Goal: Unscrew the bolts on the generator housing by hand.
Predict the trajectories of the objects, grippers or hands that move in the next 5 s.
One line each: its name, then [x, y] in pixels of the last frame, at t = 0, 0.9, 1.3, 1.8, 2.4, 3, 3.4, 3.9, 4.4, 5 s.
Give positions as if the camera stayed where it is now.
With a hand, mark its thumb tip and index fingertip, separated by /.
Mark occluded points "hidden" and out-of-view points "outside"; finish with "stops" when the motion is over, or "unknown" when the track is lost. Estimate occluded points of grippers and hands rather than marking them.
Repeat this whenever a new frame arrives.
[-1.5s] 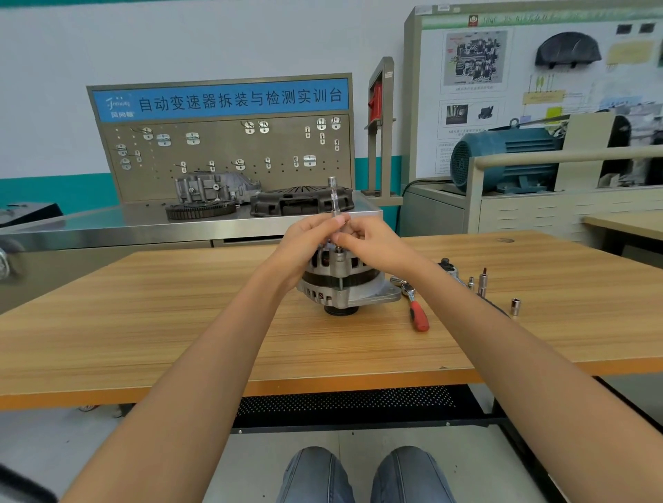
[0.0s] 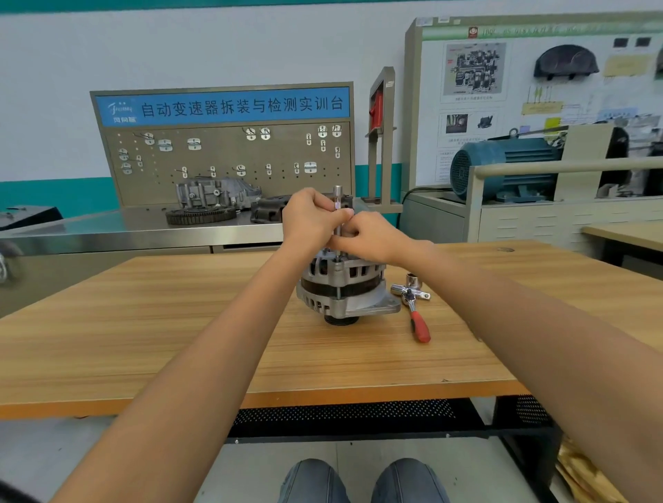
left hand: [350, 206]/[332, 206] [346, 186]/[329, 190] [344, 189]/[344, 196] [335, 186]/[347, 193] [331, 187]/[344, 187] [329, 184]/[351, 193] [342, 186]/[337, 194] [334, 188]/[347, 195] [328, 185]/[350, 191] [329, 184]/[346, 191]
right hand: [322, 238]/[353, 249] [323, 236]/[346, 262] [322, 235]/[343, 262] [320, 233]/[340, 261] [322, 232]/[335, 260] [322, 235]/[335, 257] [321, 241]/[332, 248] [321, 244]/[330, 250] [319, 246]/[328, 252] [322, 247]/[329, 257]

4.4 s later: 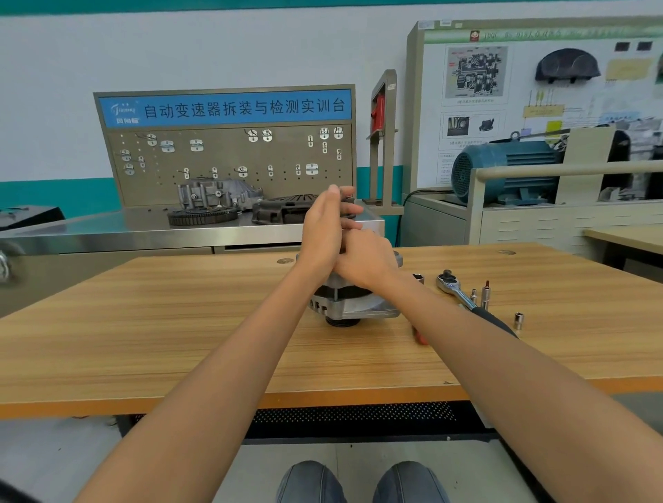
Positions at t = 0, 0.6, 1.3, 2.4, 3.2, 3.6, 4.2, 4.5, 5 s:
chrome socket extension bar: hidden hidden hidden hidden [336, 205] [335, 204] [337, 206] [339, 219] [338, 213]
left hand: [331, 186]/[353, 192] [332, 185]/[348, 192] [334, 182]/[337, 180] [330, 189]/[336, 190] [337, 193]/[345, 199] [340, 188]/[338, 193] [347, 189]/[333, 191] [333, 189]/[353, 195] [338, 184]/[348, 189]

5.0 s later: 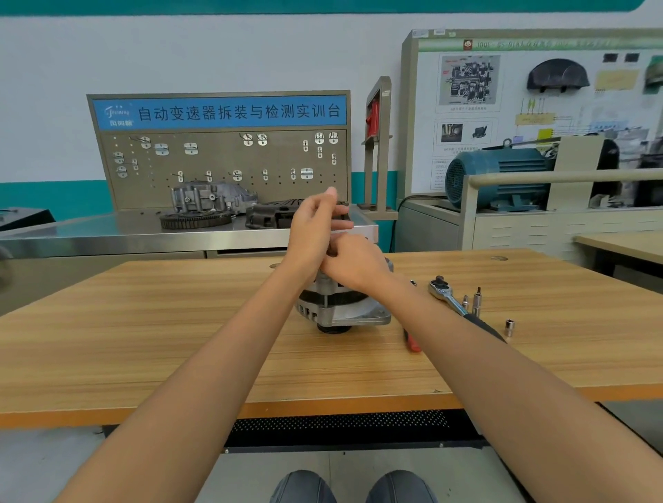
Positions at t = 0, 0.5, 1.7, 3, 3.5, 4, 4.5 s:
left hand: [329, 190]/[339, 196] [337, 192]/[338, 201] [323, 194]/[339, 196] [312, 197]/[336, 199] [326, 197]/[318, 198] [324, 226]/[344, 226] [329, 225]/[341, 234]

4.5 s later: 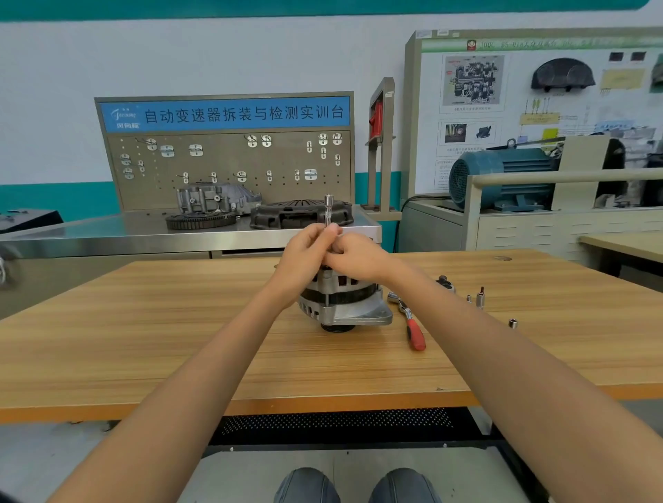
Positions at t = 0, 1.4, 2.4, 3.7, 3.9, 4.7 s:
right hand: [318, 254]/[329, 269] [317, 254]/[329, 268] [316, 256]/[325, 265] [320, 255]/[325, 262] [319, 254]/[324, 263] [319, 255]/[322, 256]

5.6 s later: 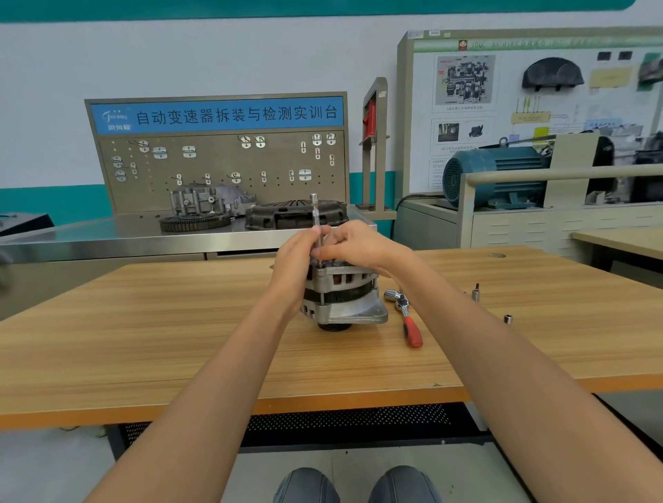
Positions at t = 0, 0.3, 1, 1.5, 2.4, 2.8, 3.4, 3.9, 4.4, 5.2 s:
chrome socket extension bar: [317, 225] [316, 223] [318, 224] [317, 223] [326, 220] [328, 226] [342, 220] [328, 224] stops
long steel housing bolt: [322, 297] [321, 297] [320, 297] [321, 297] [329, 296] [331, 296] [346, 294] [332, 295] stops
left hand: [317, 228]/[331, 227] [326, 231]/[329, 236] [318, 226]/[332, 232] [327, 228]/[324, 234] [334, 219]/[333, 230] [327, 227]/[340, 234] [349, 222]/[351, 217] [342, 222]/[333, 224] [335, 228]/[334, 220] [344, 229]/[330, 225]
right hand: [314, 254]/[319, 262] [312, 253]/[311, 258] [313, 247]/[330, 262] [311, 252]/[324, 262] [316, 249]/[328, 260] [325, 246]/[330, 269] [331, 249]/[343, 263] [323, 266]/[343, 266] [335, 257]/[344, 269] [321, 243]/[333, 246]

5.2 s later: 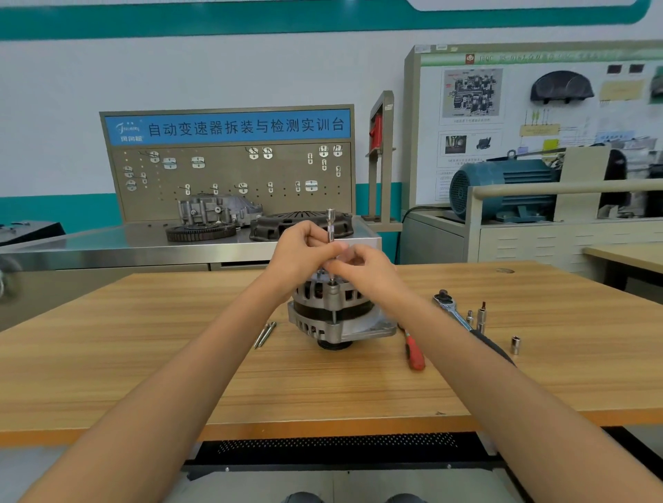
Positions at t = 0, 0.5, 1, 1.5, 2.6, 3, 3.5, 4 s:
left hand: [344, 246]/[330, 241] [333, 245]/[335, 239] [335, 238]/[334, 235] [332, 243]/[326, 233] [333, 239]/[325, 231] [323, 241]/[326, 226] [330, 239]/[328, 227] [329, 235]/[325, 226]
right hand: [320, 259]/[333, 263] [325, 258]/[320, 271] [312, 267]/[331, 271] [308, 263]/[317, 270] [312, 262]/[322, 269] [317, 261]/[334, 275] [315, 266]/[324, 275] [313, 264]/[323, 274]

